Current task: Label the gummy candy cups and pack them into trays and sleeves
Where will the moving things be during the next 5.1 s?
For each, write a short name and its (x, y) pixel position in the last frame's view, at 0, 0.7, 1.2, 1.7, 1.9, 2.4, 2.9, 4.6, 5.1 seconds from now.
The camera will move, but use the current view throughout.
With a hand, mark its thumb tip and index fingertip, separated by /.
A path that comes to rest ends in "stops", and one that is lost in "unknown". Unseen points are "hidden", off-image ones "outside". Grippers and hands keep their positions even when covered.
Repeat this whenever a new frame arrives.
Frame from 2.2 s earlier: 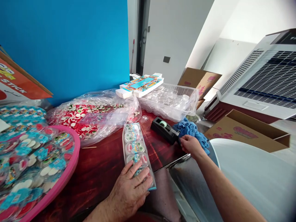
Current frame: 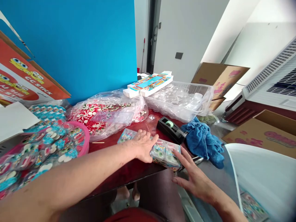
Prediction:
clear tray of gummy candy cups: (150, 149) (126, 147) (124, 151) (122, 155) (121, 155) (119, 158) (119, 160) (122, 149) (131, 149)
left hand: (152, 161)/(156, 136) (150, 149)/(146, 135) (148, 149)/(147, 136) (145, 153)/(147, 139) (144, 154)/(147, 140) (142, 158)/(145, 143) (142, 161)/(145, 144) (123, 146)/(122, 133) (136, 140)/(126, 128)
right hand: (174, 170)/(172, 149) (154, 145)/(148, 137) (178, 124)/(180, 129) unknown

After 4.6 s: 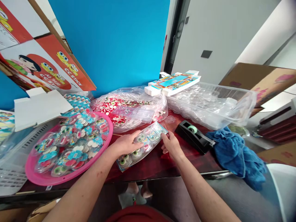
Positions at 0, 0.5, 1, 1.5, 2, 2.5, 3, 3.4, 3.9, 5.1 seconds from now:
clear tray of gummy candy cups: (141, 145) (150, 146) (156, 145) (157, 149) (159, 147) (159, 147) stops
left hand: (144, 142)/(142, 130) (157, 138)/(146, 125) (160, 139)/(147, 127) (159, 147)/(148, 132) (168, 155)/(166, 141) (171, 157)/(171, 146) (173, 157)/(168, 138) stops
right hand: (160, 133)/(161, 132) (158, 130)/(156, 130) (161, 140)/(160, 138) (164, 147)/(163, 142) (170, 155)/(168, 145) (162, 117)/(160, 119) (168, 138)/(165, 137) (201, 131)/(205, 135) (210, 131)/(209, 134) (167, 128)/(170, 130)

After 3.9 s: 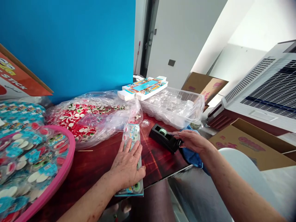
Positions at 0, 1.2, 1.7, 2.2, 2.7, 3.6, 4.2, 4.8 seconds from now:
left hand: (146, 167)/(142, 146) (146, 168)/(142, 148) (145, 167)/(142, 147) (146, 170)/(142, 150) (147, 169)/(140, 152) (146, 187)/(138, 153) (145, 189)/(139, 163) (138, 177)/(141, 161)
right hand: (176, 133)/(176, 136) (140, 136)/(143, 137) (139, 138)/(137, 133) (140, 139)/(136, 127) (138, 132)/(139, 126) (179, 135)/(176, 136) (174, 150)/(180, 155) (139, 164)/(145, 166)

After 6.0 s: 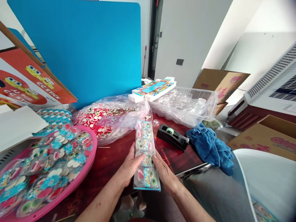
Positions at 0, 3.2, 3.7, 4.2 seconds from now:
white cardboard sleeve with printed outside: (18, 125) (18, 125) (18, 125) (36, 124)

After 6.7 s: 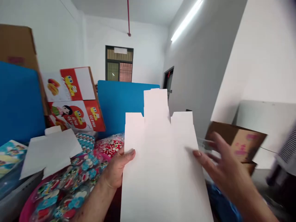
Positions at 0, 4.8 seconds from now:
white cardboard sleeve with printed outside: (162, 166) (170, 154)
left hand: (137, 153)/(140, 144) (127, 146)/(129, 143)
right hand: (189, 158)/(194, 138) (217, 184)/(193, 174)

